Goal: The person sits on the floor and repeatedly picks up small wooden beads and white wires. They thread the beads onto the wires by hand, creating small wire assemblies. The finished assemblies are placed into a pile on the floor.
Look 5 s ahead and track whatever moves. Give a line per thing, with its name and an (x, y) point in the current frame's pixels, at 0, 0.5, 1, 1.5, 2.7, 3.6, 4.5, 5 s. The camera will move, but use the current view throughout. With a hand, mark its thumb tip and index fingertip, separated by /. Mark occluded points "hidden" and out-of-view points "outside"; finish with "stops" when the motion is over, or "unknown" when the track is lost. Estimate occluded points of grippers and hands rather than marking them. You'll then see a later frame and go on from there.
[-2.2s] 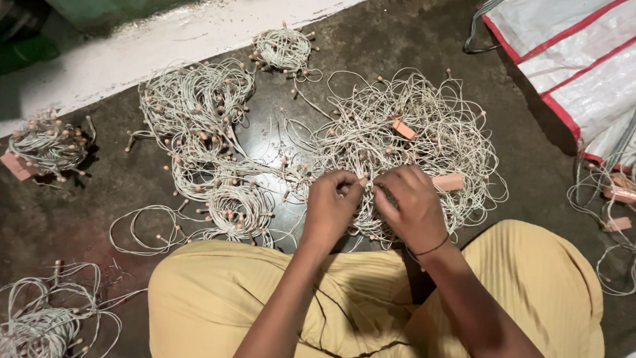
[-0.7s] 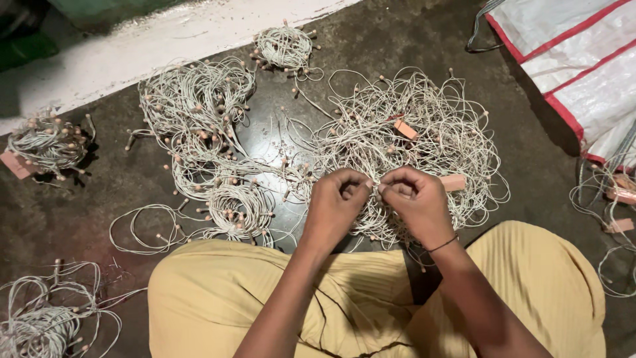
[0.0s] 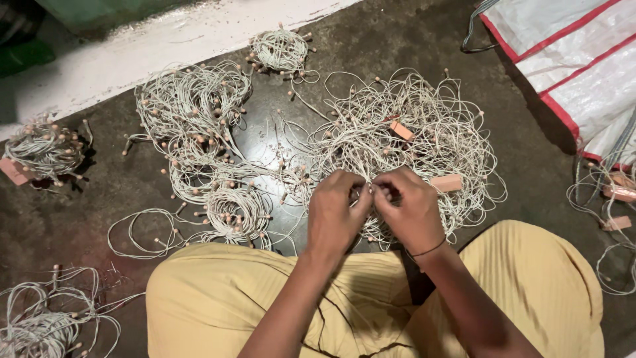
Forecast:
white wire strand with bead tips: (371, 191) (372, 190) (374, 187) (375, 182) (373, 186) (375, 185) (378, 176) (375, 178)
left hand: (366, 188)/(361, 183) (369, 189)/(365, 184) (364, 185)/(360, 178) (363, 183)/(361, 177) (365, 183)/(365, 174) (359, 183)/(359, 178) (358, 171)/(359, 174) (351, 165)/(354, 166)
right hand: (378, 189)/(379, 181) (377, 187)/(375, 184) (379, 186)/(379, 182) (379, 183)/(380, 183) (379, 183)/(376, 181) (390, 173)/(386, 189) (402, 166)/(398, 166) (397, 175)/(392, 170)

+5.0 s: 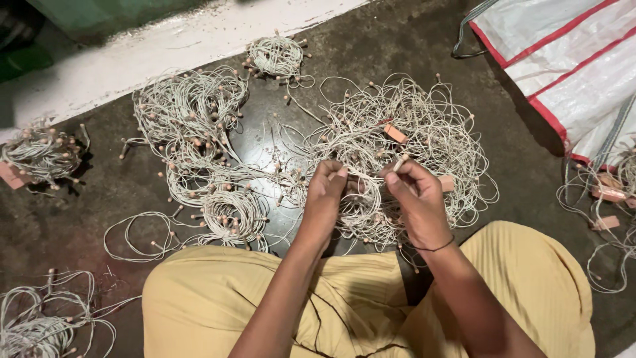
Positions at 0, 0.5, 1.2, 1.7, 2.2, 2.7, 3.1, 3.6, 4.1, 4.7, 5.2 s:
white wire strand with bead tips: (368, 182) (357, 188) (357, 188) (357, 185) (359, 190) (345, 181) (341, 173) (344, 191) (356, 203) (349, 203) (356, 149)
left hand: (345, 169)/(348, 170) (349, 172)/(346, 172) (341, 168)/(338, 173) (350, 172)/(334, 160) (348, 180)/(340, 169) (286, 152)/(292, 160) (268, 162)/(279, 155) (273, 186)/(282, 177) (330, 201)/(336, 202) (353, 196)/(361, 203) (290, 143)/(304, 154)
right hand: (389, 178)/(385, 174) (375, 200)/(367, 198) (373, 196)/(369, 190) (366, 200)/(364, 194) (361, 197)/(365, 187) (379, 183)/(373, 186) (419, 173)/(404, 165) (394, 199)/(386, 190) (380, 202)/(364, 187) (363, 201)/(357, 191) (516, 132)/(514, 129)

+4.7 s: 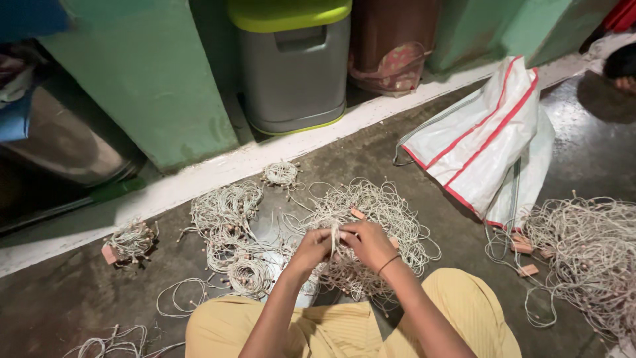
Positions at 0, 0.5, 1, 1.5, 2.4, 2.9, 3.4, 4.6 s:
white wire strand with bead tips: (335, 239) (339, 199) (330, 197) (328, 201) (344, 209) (335, 218) (321, 218) (287, 209)
left hand: (339, 235)/(346, 241) (292, 194)/(302, 203) (303, 197)/(309, 206) (278, 196)/(289, 196) (325, 216)/(315, 197) (311, 235)/(311, 234) (278, 220)/(298, 226) (207, 209)/(221, 214)
right hand: (344, 236)/(340, 229) (456, 185)/(455, 183) (365, 211)/(365, 196) (397, 208)/(396, 204) (405, 201)/(393, 205) (367, 215)/(359, 186) (350, 224)/(345, 212) (337, 210)/(339, 206)

